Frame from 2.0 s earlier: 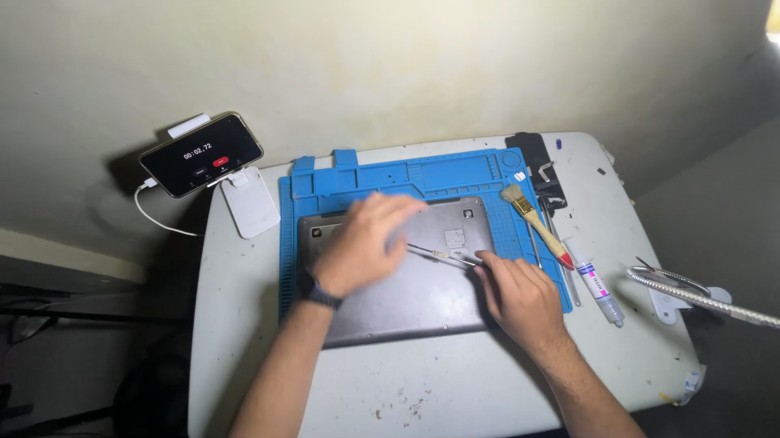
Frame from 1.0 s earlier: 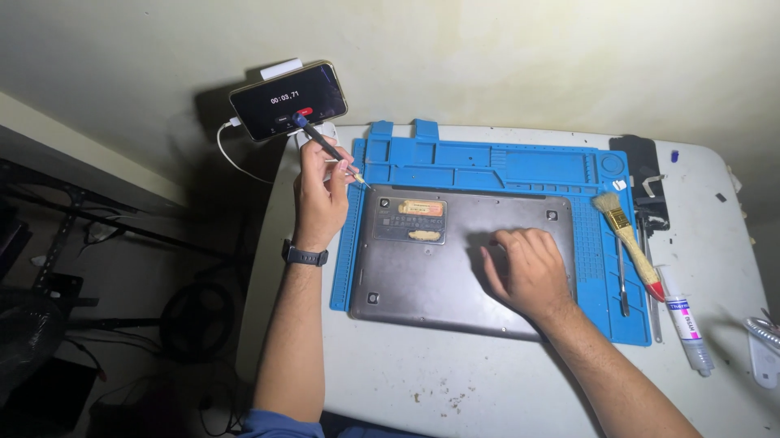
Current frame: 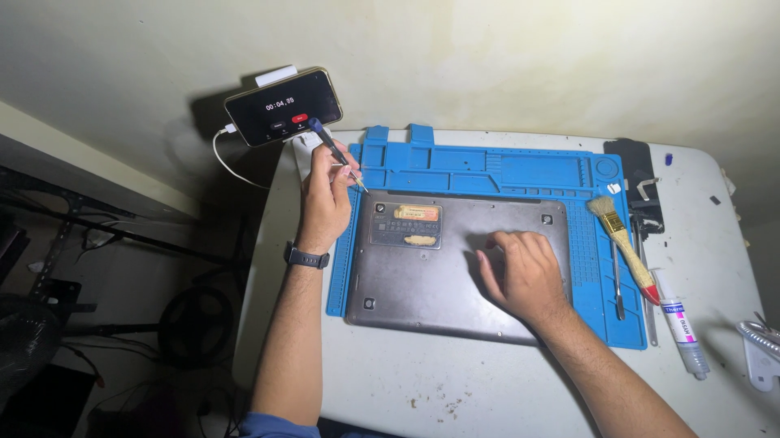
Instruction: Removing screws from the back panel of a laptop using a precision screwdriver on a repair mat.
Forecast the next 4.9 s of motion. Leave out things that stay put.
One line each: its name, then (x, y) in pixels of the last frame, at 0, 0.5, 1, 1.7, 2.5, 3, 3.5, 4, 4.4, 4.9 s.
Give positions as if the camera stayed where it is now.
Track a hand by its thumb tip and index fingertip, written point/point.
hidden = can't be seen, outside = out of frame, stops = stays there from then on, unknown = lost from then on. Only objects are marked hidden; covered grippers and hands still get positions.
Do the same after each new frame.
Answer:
black precision screwdriver with blue cap: (340, 156) (343, 157) (349, 153) (361, 171) (354, 166) (360, 172) stops
left hand: (342, 165)/(344, 151) (347, 169)/(305, 113) (343, 142)/(333, 119) (354, 147)/(338, 152) (343, 151)/(345, 150) (354, 164)/(345, 150) (357, 152)/(355, 148) (355, 163)/(352, 151) (353, 159)/(350, 146) (361, 156)/(357, 140)
right hand: (482, 253)/(489, 237) (481, 254)/(489, 235) (479, 256)/(490, 238) (480, 259)/(487, 240) (478, 259)/(482, 243) (477, 259)/(481, 243) stops

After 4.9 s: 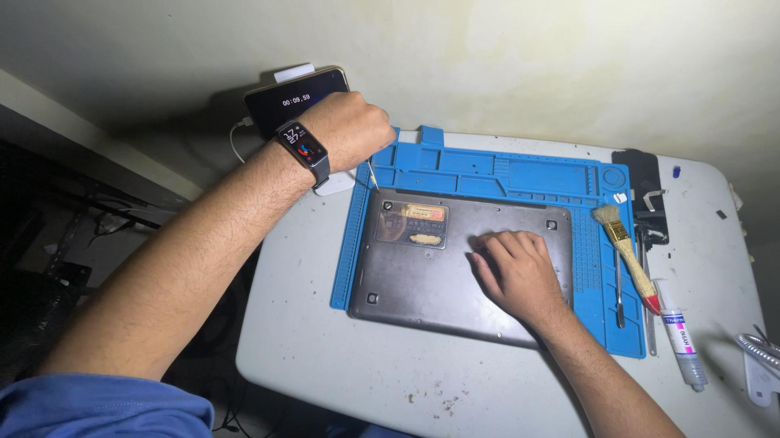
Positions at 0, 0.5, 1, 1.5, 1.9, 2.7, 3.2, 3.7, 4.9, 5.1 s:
left hand: (371, 151)/(368, 136) (367, 157)/(360, 140) (368, 158)/(363, 139) (373, 143)/(368, 133) (368, 155)/(360, 138) (369, 154)/(362, 136) (372, 152)/(366, 139) (371, 154)/(366, 137) (349, 158)/(337, 154) (360, 170)/(360, 163)

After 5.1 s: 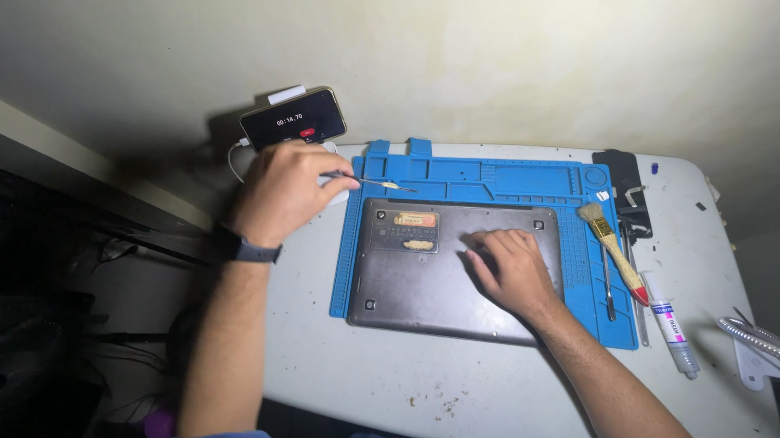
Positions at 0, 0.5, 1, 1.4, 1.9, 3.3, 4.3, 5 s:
black precision screwdriver with blue cap: (358, 179) (435, 227) (448, 240) (450, 238) (449, 244) (409, 212) (411, 184) (436, 202)
left hand: (350, 181)/(350, 174) (425, 231)/(422, 227) (439, 240)/(435, 234) (440, 244)/(437, 236) (443, 248)/(442, 242) (400, 212)/(401, 207) (412, 176)/(404, 176) (449, 165)/(432, 176)
right hand: (469, 254)/(471, 242) (503, 235)/(510, 215) (514, 231)/(518, 220) (514, 229)/(515, 228) (483, 244)/(480, 243) (479, 248)/(487, 225) (476, 255)/(476, 239) (474, 257)/(475, 241)

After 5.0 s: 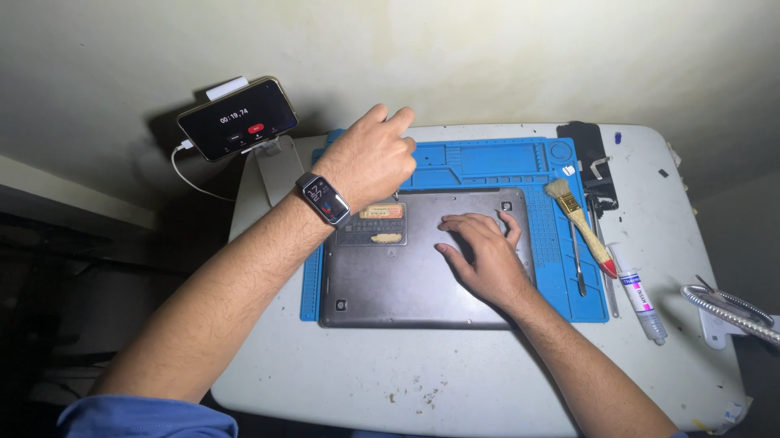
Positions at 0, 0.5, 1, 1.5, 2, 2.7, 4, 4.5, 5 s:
left hand: (406, 153)/(389, 166) (390, 148)/(377, 159) (393, 144)/(392, 150) (391, 165)/(385, 158) (395, 150)/(385, 154) (390, 147)/(383, 156) stops

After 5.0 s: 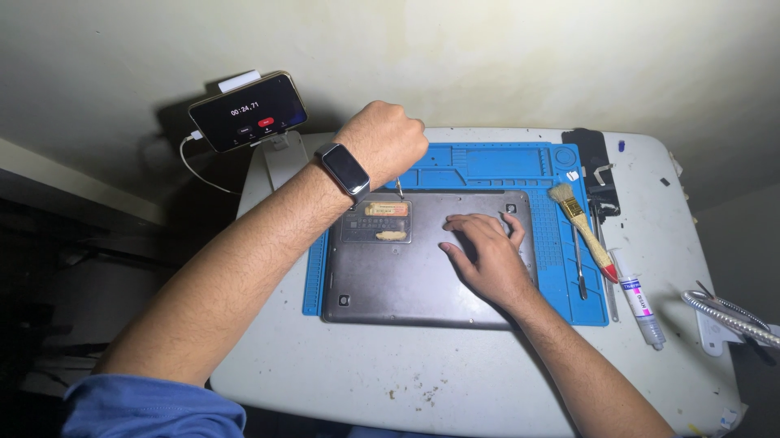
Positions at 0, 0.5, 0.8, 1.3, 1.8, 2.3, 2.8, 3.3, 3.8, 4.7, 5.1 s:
black precision screwdriver with blue cap: (399, 184) (399, 184) (399, 184) (397, 184) (399, 188) (399, 187) (399, 189) (399, 190) (400, 188) (401, 192) (413, 214)
left hand: (402, 141)/(394, 151) (399, 143)/(391, 152) (404, 140)/(396, 150) (405, 141)/(394, 151) (405, 143)/(398, 154) (404, 142)/(394, 151) (411, 141)/(401, 149) (410, 143)/(402, 152) (410, 138)/(403, 150) (382, 200)/(383, 195) (398, 215)/(398, 211)
right hand: (446, 246)/(446, 229) (446, 245)/(445, 229) (446, 245)/(445, 229) (446, 245)/(445, 229) (446, 244)/(445, 228) (447, 244)/(446, 228) (446, 244)/(445, 228) (445, 244)/(445, 228) (446, 244)/(445, 229) (476, 221)/(477, 197) (489, 215)/(485, 203)

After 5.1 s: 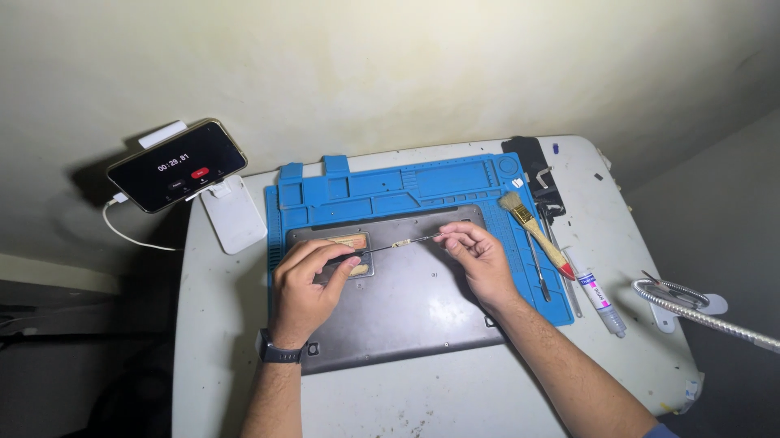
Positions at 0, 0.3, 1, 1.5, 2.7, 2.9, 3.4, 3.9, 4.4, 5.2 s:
black precision screwdriver with blue cap: (372, 249) (380, 253) (389, 263) (347, 235) (417, 221) stops
left hand: (355, 255)/(355, 252) (364, 256)/(364, 252) (379, 264)/(378, 260) (330, 240)/(332, 236) (421, 180)/(413, 194) (424, 183)/(419, 195) (423, 178)/(423, 186) (427, 176)/(424, 185) (421, 177)/(423, 183) (424, 174)/(420, 181)
right hand: (447, 236)/(442, 224) (447, 236)/(443, 229) (424, 257)/(423, 253) (439, 240)/(443, 219) (452, 235)/(446, 227) (451, 234)/(446, 226) (465, 228)/(458, 217) (497, 219)/(498, 207) (489, 223)/(494, 207) (460, 259)/(469, 204)

